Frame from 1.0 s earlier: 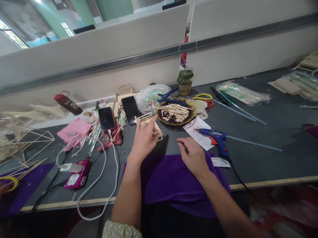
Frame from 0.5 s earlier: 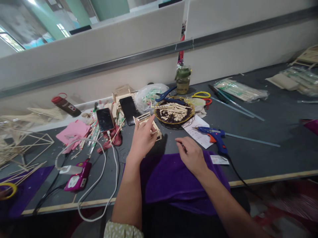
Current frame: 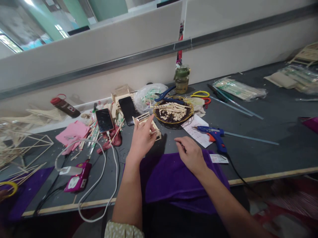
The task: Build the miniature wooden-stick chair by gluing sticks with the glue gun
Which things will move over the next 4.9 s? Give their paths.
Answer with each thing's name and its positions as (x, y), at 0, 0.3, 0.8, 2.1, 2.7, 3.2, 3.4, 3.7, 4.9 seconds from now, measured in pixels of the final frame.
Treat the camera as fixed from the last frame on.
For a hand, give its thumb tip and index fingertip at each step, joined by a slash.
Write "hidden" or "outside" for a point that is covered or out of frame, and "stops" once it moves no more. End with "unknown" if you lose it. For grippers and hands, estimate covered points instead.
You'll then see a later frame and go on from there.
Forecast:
left hand: (153, 133)/(156, 115) (153, 133)/(156, 115) (153, 133)/(156, 115) (154, 133)/(157, 115) (148, 129)/(149, 113) unknown
right hand: (179, 143)/(174, 141) (178, 143)/(174, 142) (179, 143)/(174, 142) (178, 144)/(173, 142) (178, 143)/(174, 142) (176, 143)/(172, 142) (175, 144)/(171, 143) (169, 141)/(167, 136) (165, 146)/(169, 153)

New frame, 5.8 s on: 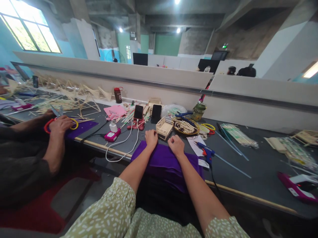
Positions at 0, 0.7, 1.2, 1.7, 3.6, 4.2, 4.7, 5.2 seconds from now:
left hand: (156, 134)/(157, 134) (155, 136)/(158, 135) (153, 134)/(157, 131) (151, 121)/(156, 121) (149, 125)/(154, 126) (153, 132)/(155, 130) stops
right hand: (170, 139)/(170, 143) (167, 141)/(163, 138) (168, 141)/(165, 141) (159, 144)/(157, 138) (171, 139)/(170, 135) (162, 142)/(165, 141) (165, 140)/(165, 141) (174, 126)/(173, 125)

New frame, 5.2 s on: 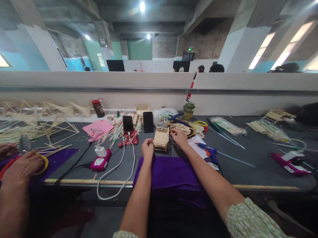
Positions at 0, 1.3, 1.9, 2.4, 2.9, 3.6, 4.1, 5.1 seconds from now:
miniature wooden-stick chair: (161, 138) (164, 137) (165, 137) (165, 136) (165, 136) (165, 136) (165, 136) (167, 134)
left hand: (152, 144)/(153, 140) (155, 146)/(157, 141) (155, 146)/(157, 142) (152, 142)/(154, 139) (162, 137)/(163, 137) (188, 150)/(187, 156) (128, 124)/(129, 128) (166, 144)/(156, 131)
right hand: (172, 133)/(170, 132) (209, 152)/(209, 153) (173, 149)/(172, 151) (184, 147)/(185, 156) (183, 161)/(180, 149) (188, 167)/(181, 157) (245, 144)/(245, 147) (205, 120)/(205, 125)

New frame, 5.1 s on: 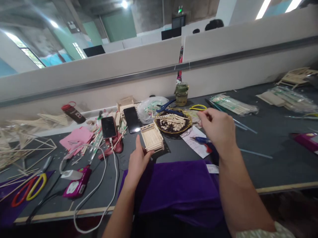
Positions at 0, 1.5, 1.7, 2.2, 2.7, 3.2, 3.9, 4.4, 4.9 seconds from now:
short wooden stick: hidden hidden hidden (173, 116) (163, 142) (162, 142) (164, 142) (184, 128) hidden
left hand: (152, 151)/(139, 136) (151, 138)/(152, 134) (156, 144)/(157, 138) (160, 147)/(163, 137) (165, 147)/(162, 129) (164, 142)/(161, 127) stops
right hand: (199, 114)/(199, 119) (185, 123)/(185, 121) (184, 123)/(185, 121) (175, 116)/(176, 119) (167, 143)/(166, 145) (168, 143)/(165, 144) (171, 142)/(170, 144) (188, 127)/(187, 125) (182, 126)/(180, 127)

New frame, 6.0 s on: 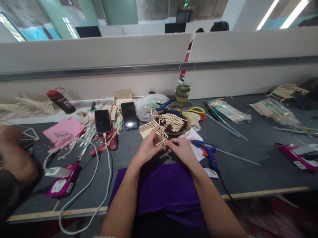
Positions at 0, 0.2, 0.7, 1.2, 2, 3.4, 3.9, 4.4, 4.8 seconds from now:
short wooden stick: (161, 143) (174, 134) hidden hidden hidden hidden hidden hidden hidden
short wooden stick: hidden hidden hidden hidden (166, 142) (159, 150) (160, 148) (161, 146) (161, 144)
left hand: (165, 147)/(161, 126) (162, 141)/(158, 127) (147, 135)/(150, 138) (148, 136)/(151, 138) (164, 148)/(153, 131) (162, 152)/(157, 137) (163, 148)/(157, 129) (162, 147)/(157, 127) (162, 145)/(158, 128)
right hand: (166, 141)/(168, 151) (180, 133)/(180, 138) (173, 125)/(172, 128) (172, 126)/(171, 128) (171, 141)/(171, 141) (165, 146)/(165, 150) (166, 146)/(166, 150) (165, 149)/(165, 152) (165, 150)/(164, 150)

